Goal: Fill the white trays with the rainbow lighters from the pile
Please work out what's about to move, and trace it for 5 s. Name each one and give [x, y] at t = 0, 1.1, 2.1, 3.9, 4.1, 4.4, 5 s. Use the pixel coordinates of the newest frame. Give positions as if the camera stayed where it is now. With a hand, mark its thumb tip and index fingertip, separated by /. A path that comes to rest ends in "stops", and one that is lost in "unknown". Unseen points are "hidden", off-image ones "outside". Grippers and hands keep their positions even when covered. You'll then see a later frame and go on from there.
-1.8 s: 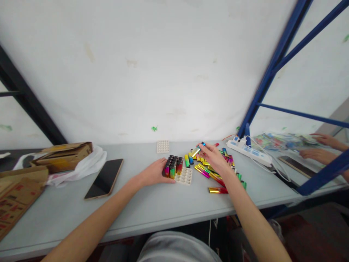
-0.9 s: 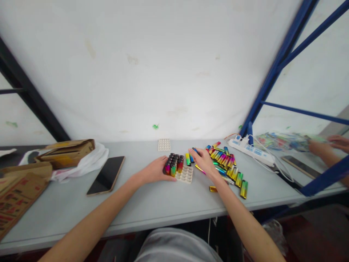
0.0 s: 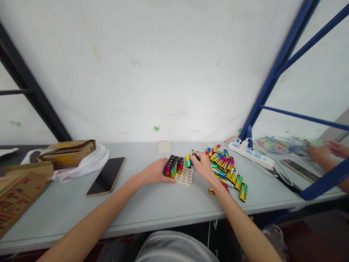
blue-gold lighter: [196, 156] [179, 171] stops
red-gold lighter: hidden [203, 157] [204, 157] [196, 158] stops
right hand: [190, 155]/[193, 163] [178, 171]/[183, 173] [205, 158]/[205, 155] [194, 146]/[193, 161] [192, 148]/[195, 163] [194, 152]/[196, 162] [193, 152]/[195, 162]

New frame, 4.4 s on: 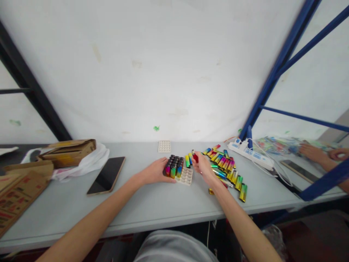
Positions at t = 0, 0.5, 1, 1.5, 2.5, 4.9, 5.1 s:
red-gold lighter: [196, 158] [196, 158] [188, 163] [178, 172] stops
right hand: [194, 152]/[196, 161] [193, 151]/[195, 161] [183, 160]/[185, 162] [178, 172]/[182, 173] [191, 167]/[193, 169] [190, 152]/[195, 165] [191, 152]/[194, 165]

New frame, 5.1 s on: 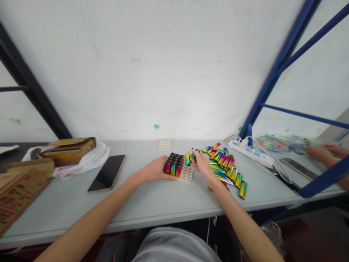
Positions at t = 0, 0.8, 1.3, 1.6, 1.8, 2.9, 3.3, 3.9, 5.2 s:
green-gold lighter: [193, 156] [189, 159] stops
blue-gold lighter: hidden hidden hidden hidden hidden [194, 157] [194, 155] [202, 148] [199, 155]

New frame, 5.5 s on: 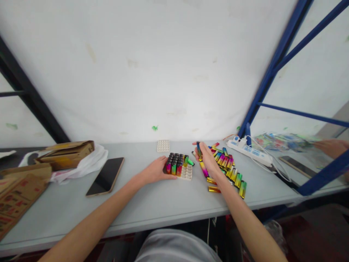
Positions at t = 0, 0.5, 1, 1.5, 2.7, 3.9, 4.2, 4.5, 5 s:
blue-gold lighter: [199, 151] [186, 165] [185, 164] [185, 162] [185, 162] [185, 162] [185, 162] [185, 162] hidden
green-gold lighter: [190, 162] hidden hidden hidden [198, 152] [198, 153] [198, 151] [195, 164] [185, 167]
right hand: [198, 141]/[193, 146] [188, 161]/[190, 161] [187, 160]/[188, 161] [185, 167]/[190, 170] [196, 149]/[195, 146] [191, 152]/[196, 161] [191, 149]/[193, 156] [188, 156]/[198, 164] [183, 164]/[190, 170]

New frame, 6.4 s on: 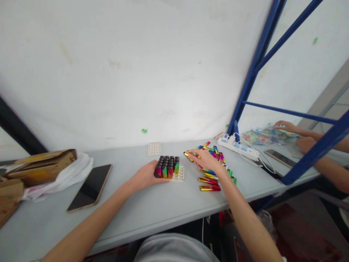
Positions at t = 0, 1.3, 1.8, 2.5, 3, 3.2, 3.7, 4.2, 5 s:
magenta-gold lighter: [193, 155] [186, 156] [188, 153] [177, 170] stops
right hand: [188, 155]/[187, 158] [180, 154]/[187, 161] [182, 150]/[186, 158] [177, 170]/[179, 171] [176, 173]/[184, 176] [186, 161]/[190, 164] [188, 161]/[188, 163] [188, 161]/[184, 154] [181, 151]/[185, 160]

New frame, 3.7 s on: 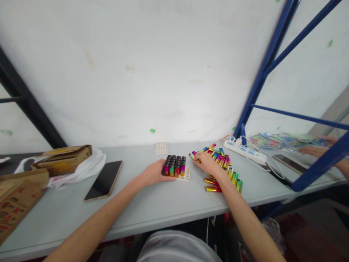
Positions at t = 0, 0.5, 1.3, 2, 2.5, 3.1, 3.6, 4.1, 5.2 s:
silver-gold lighter: [194, 158] [193, 158] [192, 152] [194, 154] [194, 151] [185, 169] [183, 170] stops
right hand: [194, 162]/[194, 164] [194, 162]/[190, 155] [188, 151]/[192, 161] [189, 153]/[196, 162] [190, 152]/[192, 158] [186, 168]/[192, 174] [187, 174]/[189, 175] [196, 161]/[196, 161] [193, 154]/[194, 152]

